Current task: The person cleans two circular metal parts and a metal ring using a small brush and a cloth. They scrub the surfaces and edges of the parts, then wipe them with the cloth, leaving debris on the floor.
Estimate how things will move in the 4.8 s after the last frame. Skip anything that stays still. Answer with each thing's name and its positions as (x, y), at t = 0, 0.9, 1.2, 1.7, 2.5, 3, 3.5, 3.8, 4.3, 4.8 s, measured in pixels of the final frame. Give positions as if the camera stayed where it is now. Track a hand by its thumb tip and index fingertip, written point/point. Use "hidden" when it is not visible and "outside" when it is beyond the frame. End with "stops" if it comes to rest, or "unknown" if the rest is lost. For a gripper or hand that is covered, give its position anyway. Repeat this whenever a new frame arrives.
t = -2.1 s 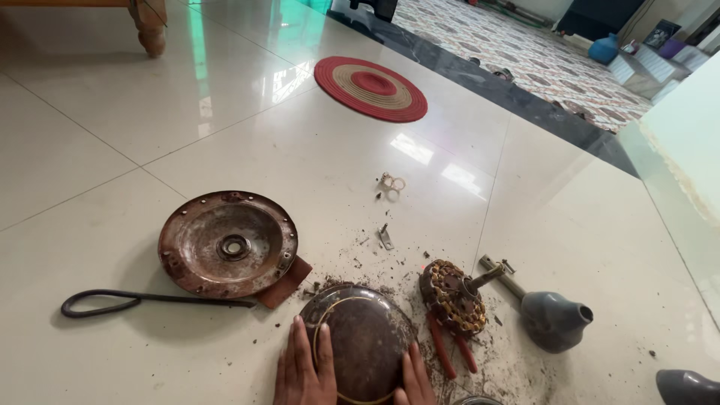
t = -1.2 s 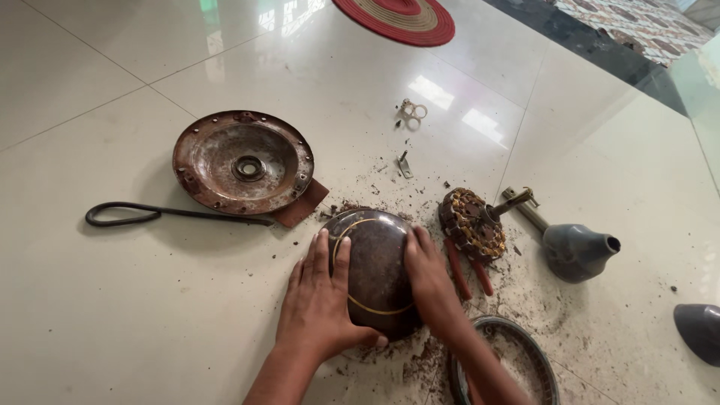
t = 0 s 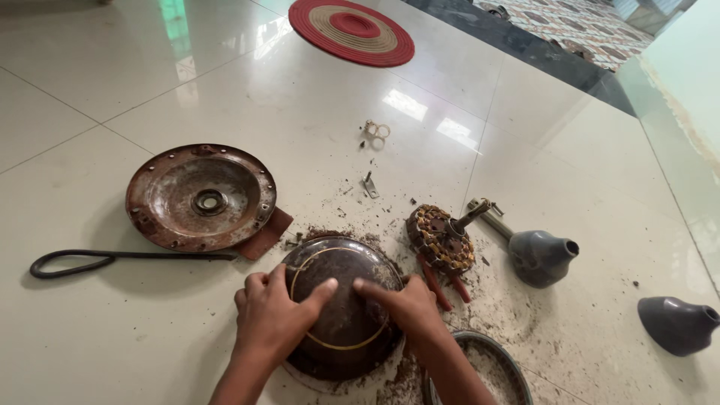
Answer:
domed maroon fan housing with gold ring: (338, 307) (330, 319) (335, 316) (305, 296) (316, 311) (319, 306) (317, 301) (317, 296) (323, 291) (338, 294)
reddish-brown sandpaper piece: (267, 234) (267, 234) (267, 234) (267, 234) (267, 234) (409, 226) (448, 263) (372, 289) (313, 269) (332, 289)
left hand: (326, 286)/(273, 269) (292, 282)/(304, 272) (296, 281)/(297, 263) (253, 272)/(254, 255) (277, 310)/(248, 306) (272, 302)/(252, 297) (276, 299)/(265, 294) (266, 285)/(261, 269) (268, 281)/(265, 260) (290, 289)/(280, 280)
right hand: (362, 280)/(396, 287) (337, 380)/(333, 364) (364, 345)/(360, 336) (429, 214)/(418, 218) (289, 216)/(304, 203) (447, 231)/(451, 234) (464, 245)/(430, 227) (372, 289)/(369, 287) (334, 281)/(322, 259) (356, 297)/(342, 274)

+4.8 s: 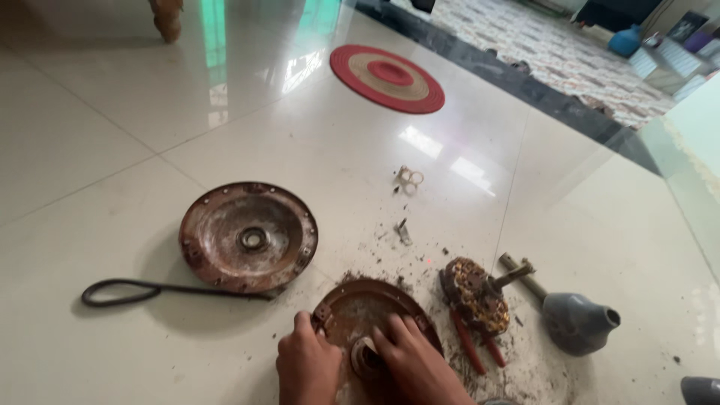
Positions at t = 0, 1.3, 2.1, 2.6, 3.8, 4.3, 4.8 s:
domed maroon fan housing with gold ring: (369, 347) (368, 257) stops
shallow rusty fan cover plate: (249, 237) (257, 248) (353, 350) (353, 362) (364, 362) (364, 369) (362, 355)
reddish-brown sandpaper piece: (372, 347) hidden hidden (431, 389) outside (428, 387) (424, 402)
left hand: (321, 338)/(311, 327) (250, 268)/(241, 275) (300, 358)/(300, 348) (310, 362)/(305, 323) (323, 365)/(307, 342) (328, 354)/(307, 326) (318, 348)/(301, 317)
right hand: (389, 352)/(374, 326) (443, 368)/(445, 365) (433, 353)/(439, 365) (416, 371)/(427, 374) (416, 383)/(424, 378) (427, 389)/(429, 386) (421, 390)/(423, 397)

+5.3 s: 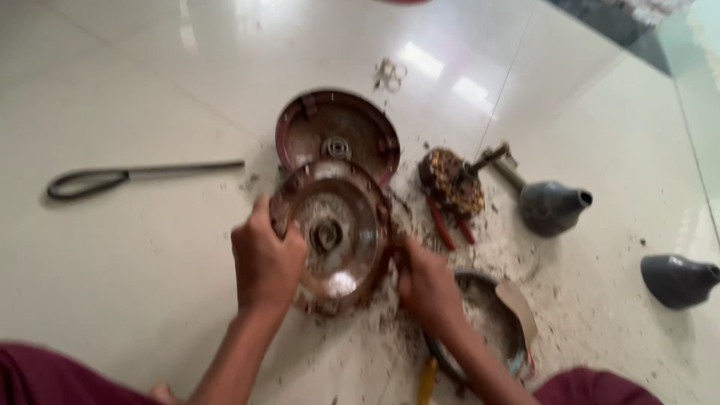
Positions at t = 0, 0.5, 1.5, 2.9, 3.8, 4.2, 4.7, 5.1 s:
shallow rusty fan cover plate: (331, 235) (326, 236) (324, 239) (341, 234) (345, 220) (360, 209) (364, 211) (365, 213)
reddish-brown sandpaper piece: (396, 253) (381, 281) (388, 259) (346, 287) (363, 267) (391, 244) (376, 256) (361, 266)
left hand: (286, 222)/(278, 205) (282, 225)/(278, 208) (278, 228)/(261, 199) (308, 213)/(292, 193) (309, 207)/(294, 199) (323, 198)/(310, 192) (331, 198)/(305, 189) (324, 204)/(307, 189)
right hand: (390, 260)/(388, 261) (386, 274)/(383, 267) (389, 272)/(382, 270) (355, 269)/(355, 260) (367, 251)/(375, 252) (382, 247)/(387, 251) (375, 250)/(378, 249) (371, 261)/(373, 261)

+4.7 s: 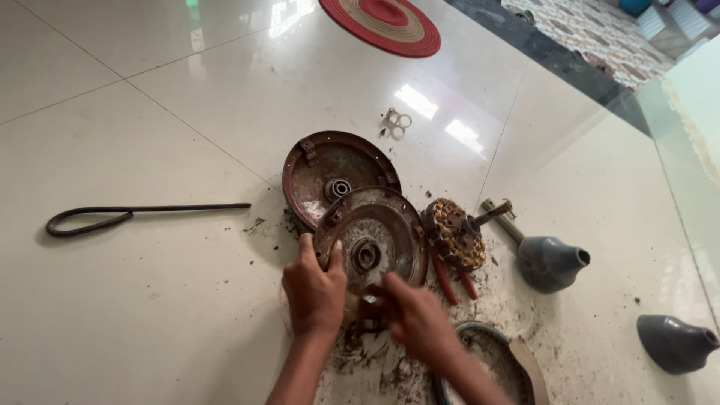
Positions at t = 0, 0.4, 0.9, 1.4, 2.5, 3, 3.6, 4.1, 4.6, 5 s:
shallow rusty fan cover plate: (369, 256) (370, 258) (351, 274) (342, 281) (365, 273) (367, 272) stops
reddish-brown sandpaper piece: (379, 304) (363, 313) (358, 328) (379, 265) (362, 317) (360, 299) (370, 325) (342, 313) (348, 313) (350, 312)
left hand: (338, 242)/(311, 231) (330, 248)/(313, 231) (352, 236)/(334, 227) (314, 240)/(319, 208) (339, 247)/(325, 225) (334, 247)/(321, 233) (336, 248)/(317, 229) (334, 247)/(315, 234) (335, 246)/(318, 229) (334, 247)/(319, 234)
right hand: (378, 297)/(381, 296) (373, 308)/(376, 308) (369, 320)/(367, 314) (384, 266)/(384, 272) (371, 316)/(380, 298) (362, 309)/(361, 294) (373, 318)/(370, 305) (351, 314)/(355, 302) (353, 319)/(352, 301) (353, 312)/(357, 305)

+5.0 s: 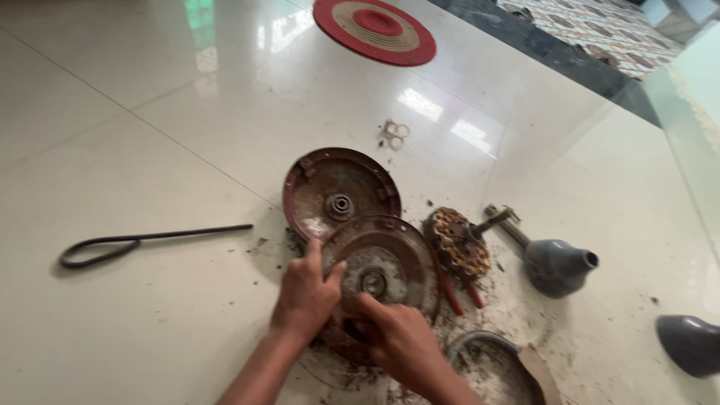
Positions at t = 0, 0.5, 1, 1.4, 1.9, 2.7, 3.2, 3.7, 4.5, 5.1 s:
shallow rusty fan cover plate: (376, 286) (379, 287) (378, 286) (378, 284) (385, 299) (384, 335) (383, 339) (387, 345) stops
reddish-brown sandpaper piece: (356, 326) (366, 332) (371, 334) (365, 328) (353, 312) (415, 277) (370, 292) (383, 291) (417, 279) (409, 294)
left hand: (337, 261)/(322, 249) (348, 264)/(324, 242) (347, 260)/(324, 242) (345, 260)/(323, 242) (341, 252)/(332, 278) (351, 276)/(338, 300) (352, 276)/(340, 304) (340, 278)/(339, 297) (333, 295)/(340, 306) (343, 292)/(345, 309)
right hand: (359, 326)/(363, 318) (372, 333)/(379, 325) (370, 330)/(374, 323) (363, 324)/(371, 315) (357, 311)/(363, 301) (413, 280)/(415, 285) (386, 284)/(386, 281) (379, 295)/(375, 298) (409, 285)/(409, 289) (403, 294)/(404, 294)

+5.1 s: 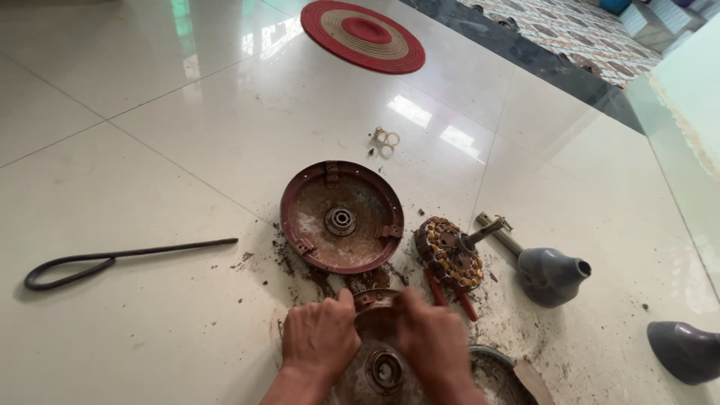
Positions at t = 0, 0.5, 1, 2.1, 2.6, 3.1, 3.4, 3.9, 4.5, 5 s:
reddish-brown sandpaper piece: (402, 306) (369, 312) (377, 312) (374, 314) (386, 309) (387, 310) (377, 313) (424, 313) (418, 311) (438, 327)
right hand: (396, 306)/(397, 306) (381, 302)/(389, 300) (385, 301)/(393, 304) (385, 304)/(386, 309) (399, 299)/(396, 303) (401, 298)/(403, 298) (395, 299)/(398, 301) (426, 313)/(418, 308) (426, 315)/(424, 314) (430, 323)/(437, 330)

